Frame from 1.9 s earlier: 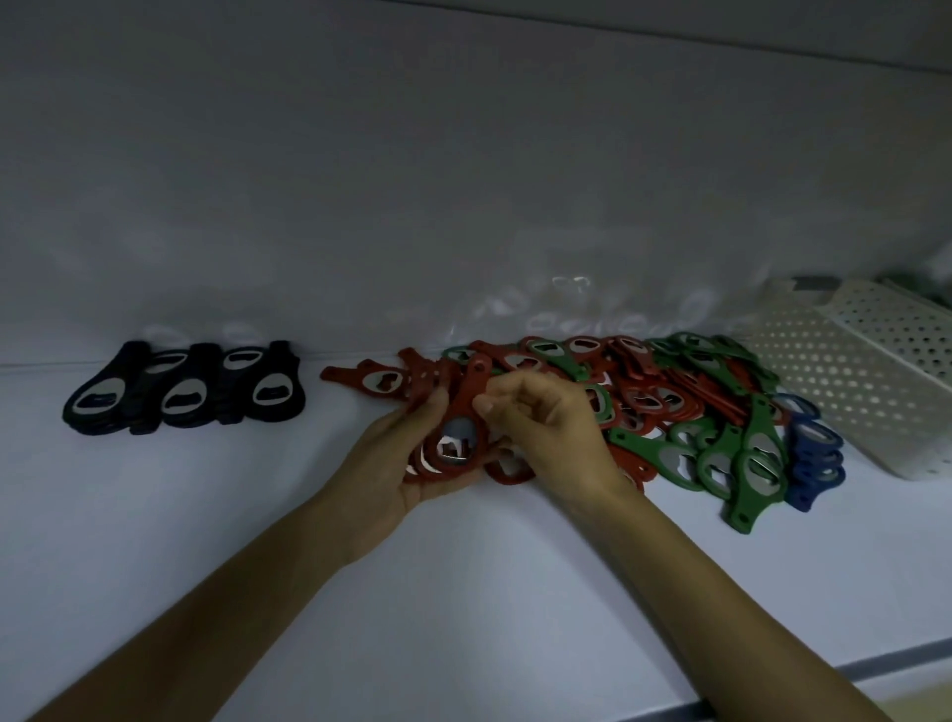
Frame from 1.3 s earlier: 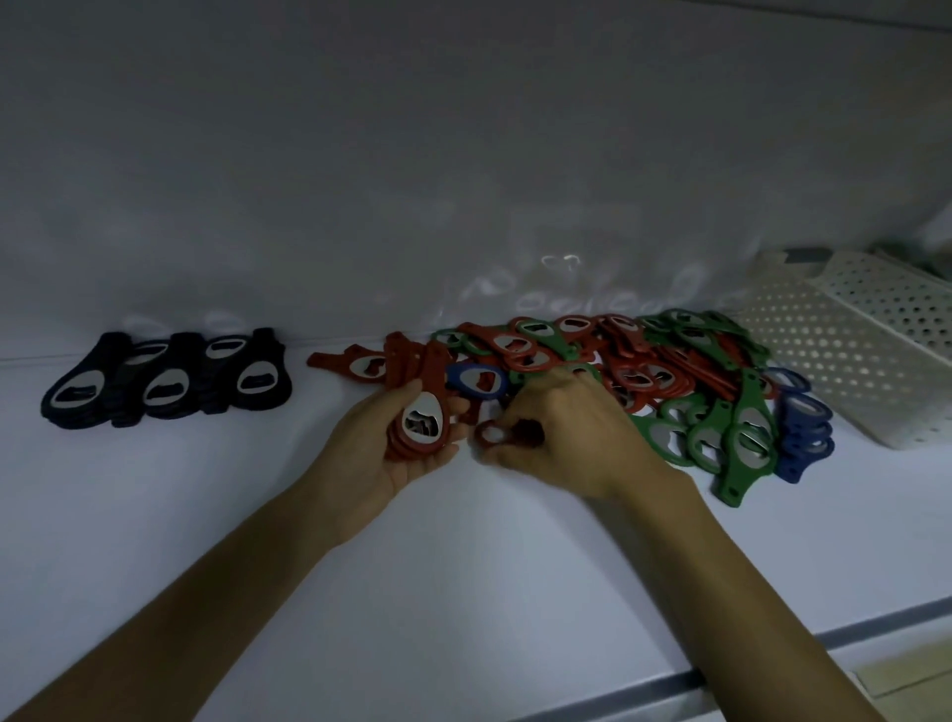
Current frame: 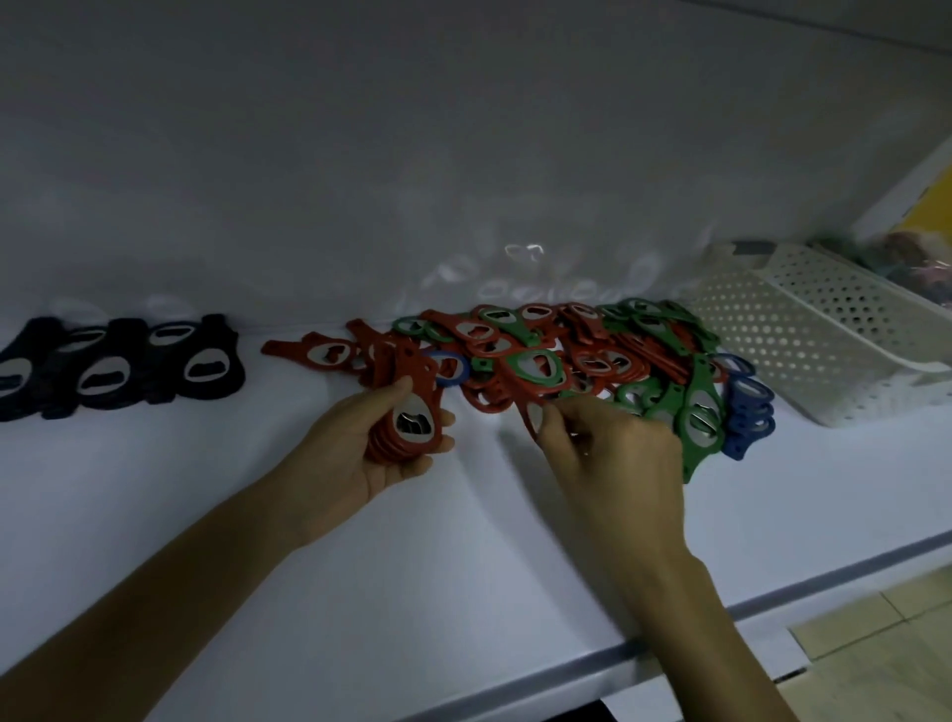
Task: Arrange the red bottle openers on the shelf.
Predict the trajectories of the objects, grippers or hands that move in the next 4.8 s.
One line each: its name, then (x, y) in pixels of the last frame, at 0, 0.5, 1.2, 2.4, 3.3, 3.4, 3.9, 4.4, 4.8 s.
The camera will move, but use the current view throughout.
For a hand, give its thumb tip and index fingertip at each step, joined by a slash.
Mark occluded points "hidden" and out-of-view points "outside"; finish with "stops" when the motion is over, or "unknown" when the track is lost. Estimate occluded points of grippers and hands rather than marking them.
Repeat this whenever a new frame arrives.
stack of red bottle openers: (406, 409) (394, 399) (388, 397) (411, 399) (34, 470) outside outside outside outside
left hand: (410, 380)/(440, 386) (419, 395)/(435, 389) (393, 368)/(425, 371) (427, 446)/(451, 419) (26, 496)/(33, 490) outside outside outside outside
right hand: (549, 409)/(554, 441) (500, 373)/(492, 368) (475, 346)/(467, 350) (376, 398)/(375, 388) outside outside outside outside outside

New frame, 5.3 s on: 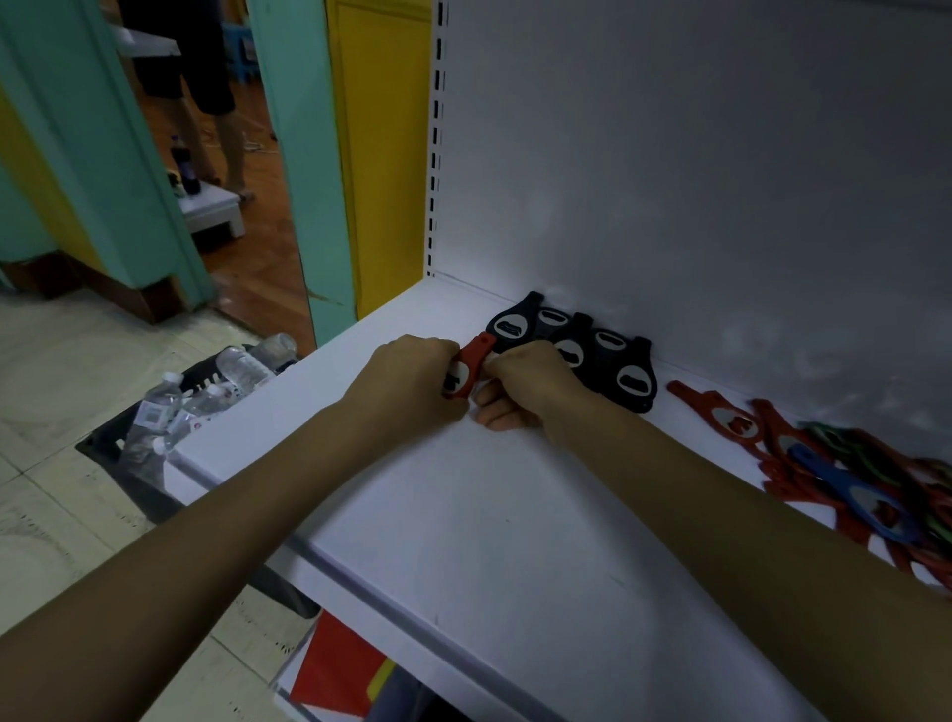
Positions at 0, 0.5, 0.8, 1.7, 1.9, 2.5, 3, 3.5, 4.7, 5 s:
stack of red bottle openers: hidden hidden hidden (762, 401) (742, 403) (747, 407) (741, 404) (739, 400) (746, 399) (757, 419)
blue bottle opener: (863, 499) (863, 499) (863, 499) (863, 499) (828, 460) (944, 458) outside outside stops
left hand: (463, 384)/(452, 370) (474, 393)/(451, 351) (574, 452)/(582, 362) (767, 394)/(784, 426) (737, 405)/(768, 412) (744, 412)/(776, 411) (740, 411)/(772, 409) (751, 402)/(762, 402) (743, 409)/(752, 393) (756, 430)/(768, 422)
right hand: (487, 364)/(473, 383) (484, 364)/(473, 381) (618, 429)/(606, 444) (770, 437)/(747, 453) (868, 429)/(850, 417) (904, 436)/(926, 412) (870, 441)/(857, 454) (802, 425)/(774, 413) (794, 484)/(810, 467) (882, 430)/(860, 421)

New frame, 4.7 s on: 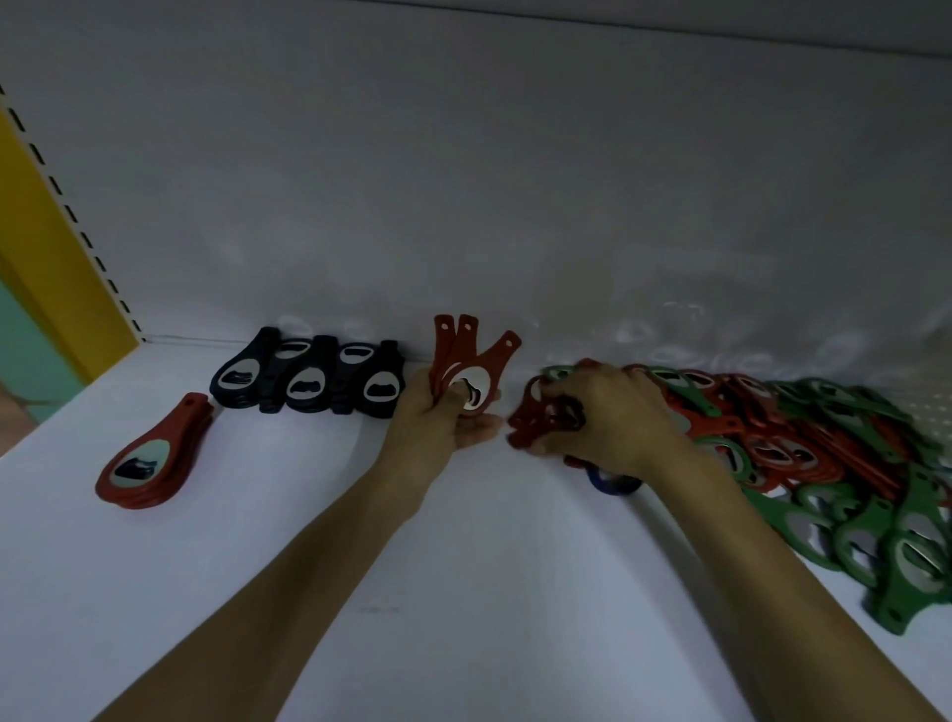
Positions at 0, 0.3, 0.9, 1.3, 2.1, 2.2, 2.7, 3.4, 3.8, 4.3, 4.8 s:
stack of red bottle openers: (469, 372) (482, 386) (456, 382) (460, 382) (495, 373) (512, 384) (464, 379) (482, 386) (509, 415) (536, 401) (354, 433)
left hand: (466, 383)/(474, 364) (482, 397)/(493, 385) (465, 384)/(479, 371) (466, 387)/(472, 372) (507, 404)/(504, 362) (509, 425)/(518, 371) (495, 391)/(499, 378) (531, 420)/(509, 400) (524, 440)/(526, 414) (550, 431)/(511, 379) (346, 428)/(350, 431)
right hand: (521, 433)/(538, 410) (567, 362)/(557, 359) (484, 405)/(459, 398) (510, 415)/(502, 406) (492, 361)/(491, 371) (476, 375)/(482, 374) (543, 406)/(505, 365) (511, 364)/(511, 354) (460, 397)/(466, 377) (533, 346)/(509, 331) (357, 450)/(365, 406)

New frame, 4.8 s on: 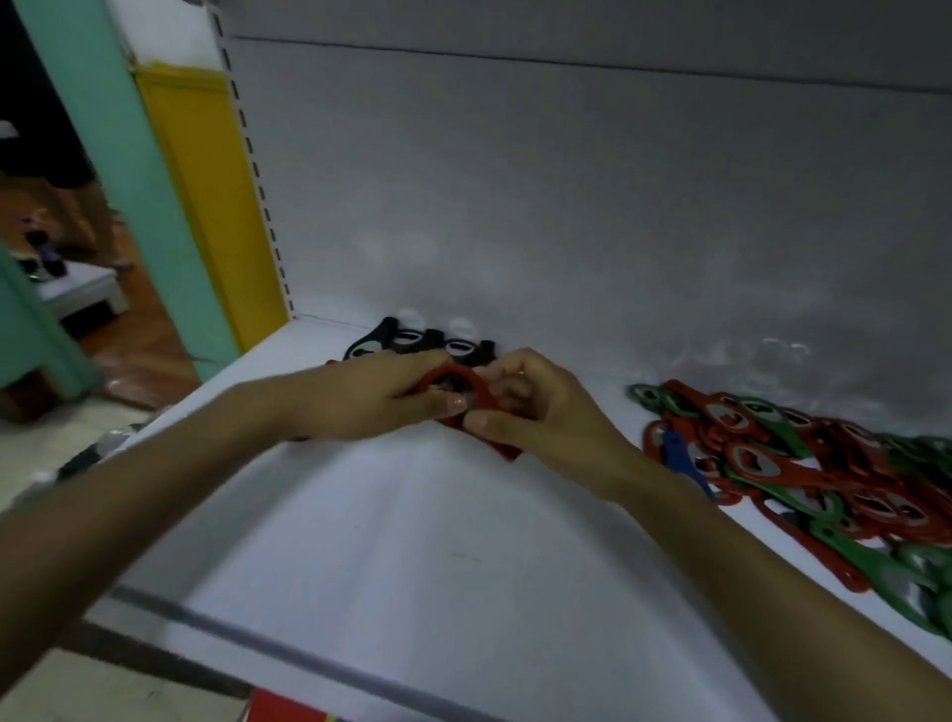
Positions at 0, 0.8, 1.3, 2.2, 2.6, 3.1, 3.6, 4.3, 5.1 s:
stack of red bottle openers: (312, 403) (312, 408) (309, 409) (312, 409) (311, 411) (312, 410) (312, 412) (309, 382) (309, 382)
stack of red bottle openers: (469, 403) (349, 403) (341, 409) (342, 402) (341, 401) (337, 403) (337, 403) (363, 397) (363, 397)
left hand: (463, 398)/(465, 401) (313, 368)/(322, 379) (315, 370)/(326, 377) (323, 379)/(330, 380) (320, 381)/(333, 379) (324, 385)/(333, 386) (322, 386)/(333, 383) (626, 448)/(635, 389) (718, 416)/(752, 468)
right hand: (469, 418)/(480, 383) (332, 373)/(353, 385) (365, 391)/(368, 391) (342, 430)/(348, 420) (343, 438)/(351, 436) (344, 438)/(348, 434) (337, 434)/(348, 435) (674, 484)/(675, 458) (717, 479)/(716, 450)

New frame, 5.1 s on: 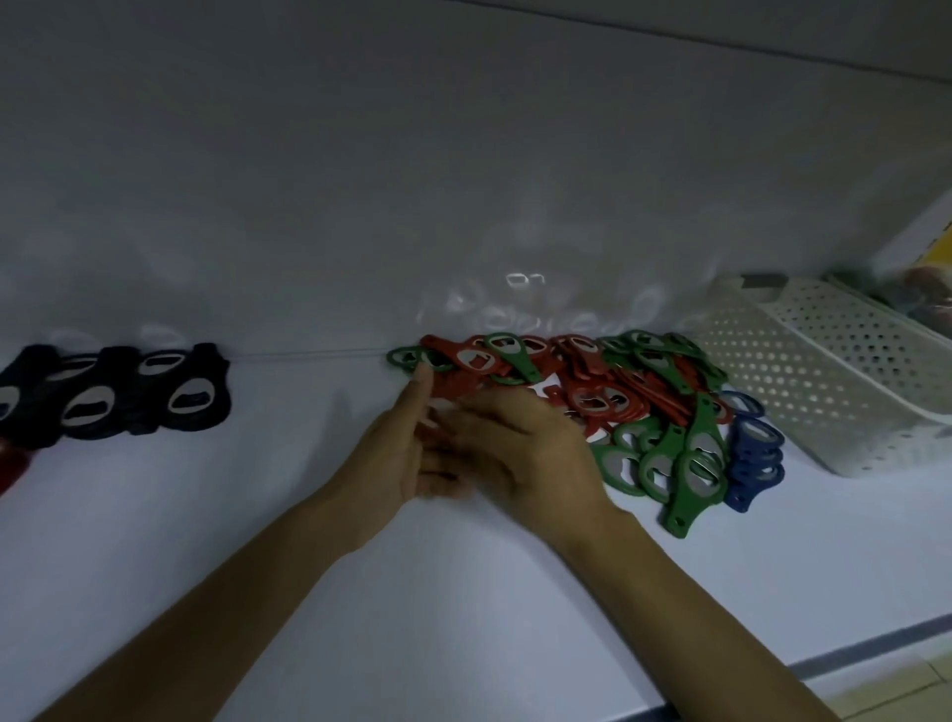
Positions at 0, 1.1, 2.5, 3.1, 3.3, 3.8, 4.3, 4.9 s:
stack of red bottle openers: (434, 424) (404, 403) (410, 397) (390, 401) (398, 399) (364, 375) (325, 373) (343, 365)
left hand: (433, 373)/(486, 410) (410, 381)/(431, 375) (414, 373)/(434, 358) (398, 385)/(413, 366) (400, 382)/(413, 361) (387, 373)/(383, 336) (353, 367)/(344, 336) (341, 349)/(350, 327)
right hand: (458, 432)/(451, 404) (485, 370)/(461, 354) (482, 331)/(482, 323) (469, 364)/(484, 380) (474, 335)/(466, 325) (442, 379)/(441, 386) (442, 418)/(412, 383) (461, 391)/(441, 374)

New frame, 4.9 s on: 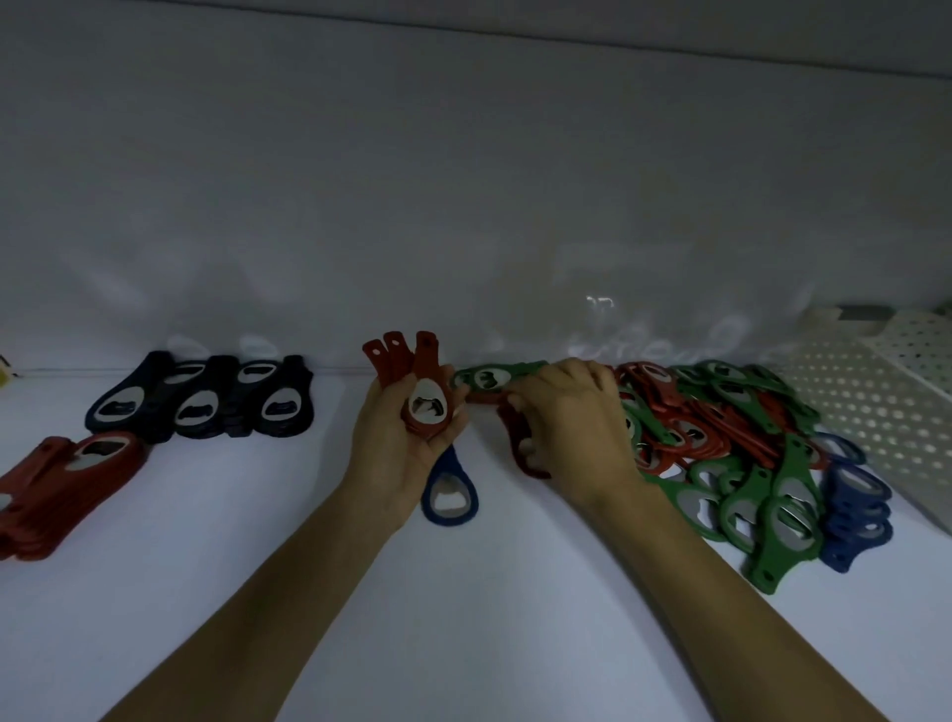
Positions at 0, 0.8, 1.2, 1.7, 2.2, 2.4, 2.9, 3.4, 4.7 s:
stack of red bottle openers: (418, 386) (440, 388) (449, 394) (451, 387) (441, 404) (361, 438) (362, 463) (332, 458) (108, 505)
left hand: (418, 370)/(426, 348) (453, 393)/(437, 356) (459, 396)/(451, 362) (474, 392)/(469, 356) (467, 443)/(454, 384) (376, 485)/(367, 442) (379, 487)/(363, 442) (358, 497)/(346, 456) (55, 447)/(44, 418)
right hand: (530, 417)/(511, 398) (505, 433)/(522, 427) (535, 400)/(550, 415) (497, 394)/(485, 384) (412, 388)/(419, 414) (324, 431)/(327, 427) (304, 434)/(312, 439) (288, 434)/(280, 438) (81, 494)/(127, 476)

